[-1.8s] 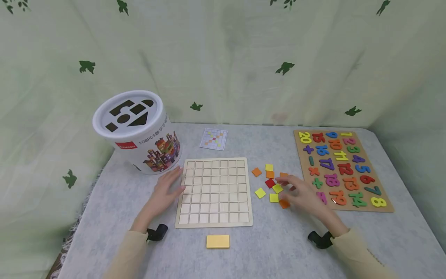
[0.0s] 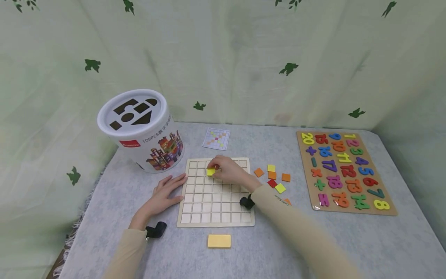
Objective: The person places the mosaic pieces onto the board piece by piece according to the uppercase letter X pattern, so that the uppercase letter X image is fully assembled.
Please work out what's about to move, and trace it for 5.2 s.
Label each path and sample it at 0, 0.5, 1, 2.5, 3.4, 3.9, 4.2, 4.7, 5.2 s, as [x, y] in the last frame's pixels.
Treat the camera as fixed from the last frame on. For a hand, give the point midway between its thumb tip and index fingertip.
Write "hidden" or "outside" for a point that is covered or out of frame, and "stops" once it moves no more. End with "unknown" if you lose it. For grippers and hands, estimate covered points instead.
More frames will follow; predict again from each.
yellow square tile: [210, 172] [200, 171] stops
orange square tile: [286, 177] [286, 177] [286, 177] [271, 170] [234, 171] stops
right hand: [205, 172] [194, 171] [202, 167] [261, 170] [227, 171] [242, 165] [263, 167] [267, 168] [263, 166]

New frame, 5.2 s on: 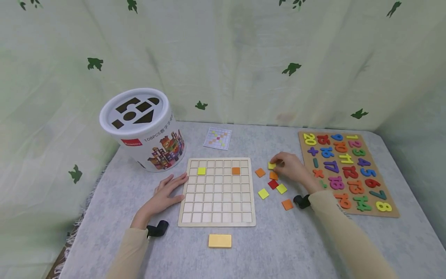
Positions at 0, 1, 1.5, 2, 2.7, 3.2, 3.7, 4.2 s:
yellow square tile: [272, 166] [210, 178] stops
orange square tile: [260, 172] [260, 172] [260, 172] [260, 172] [255, 172] [229, 179] stops
right hand: [265, 166] [203, 179] [207, 177] [251, 172] [249, 172] [224, 178] [224, 178] [262, 177]

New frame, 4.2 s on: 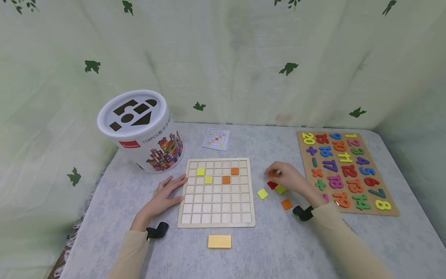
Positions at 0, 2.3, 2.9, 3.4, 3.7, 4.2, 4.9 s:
red square tile: [272, 184] [272, 184] [216, 188] stops
orange square tile: [272, 175] [272, 175] [272, 175] [272, 175] [272, 175] [277, 178] [258, 178]
right hand: [260, 177] [215, 185] [216, 193] [254, 182] [273, 188] [273, 183] [250, 179]

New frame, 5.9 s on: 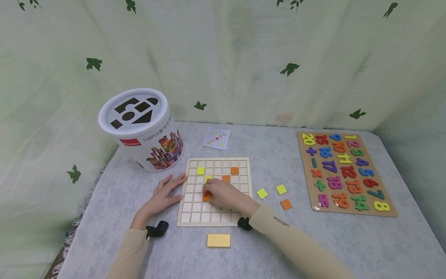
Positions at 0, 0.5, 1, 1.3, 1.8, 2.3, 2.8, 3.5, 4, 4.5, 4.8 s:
yellow square tile: [262, 193] [262, 193] [262, 193] [262, 195] [244, 192] [225, 197] stops
orange square tile: [286, 205] [286, 205] [286, 205] [286, 205] [286, 205] [286, 205] [286, 205] [286, 206] [253, 200] [206, 205] [198, 206]
right hand: [200, 198] [204, 195] [253, 189] [256, 196] [238, 193] [220, 198] [240, 194] [281, 206] [245, 201] [200, 205] [190, 208]

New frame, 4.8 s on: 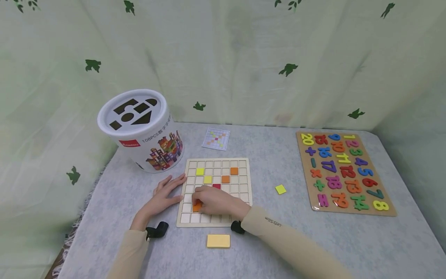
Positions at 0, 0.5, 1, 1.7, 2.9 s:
right hand: [190, 208] [195, 200] [225, 189] [202, 202] unknown

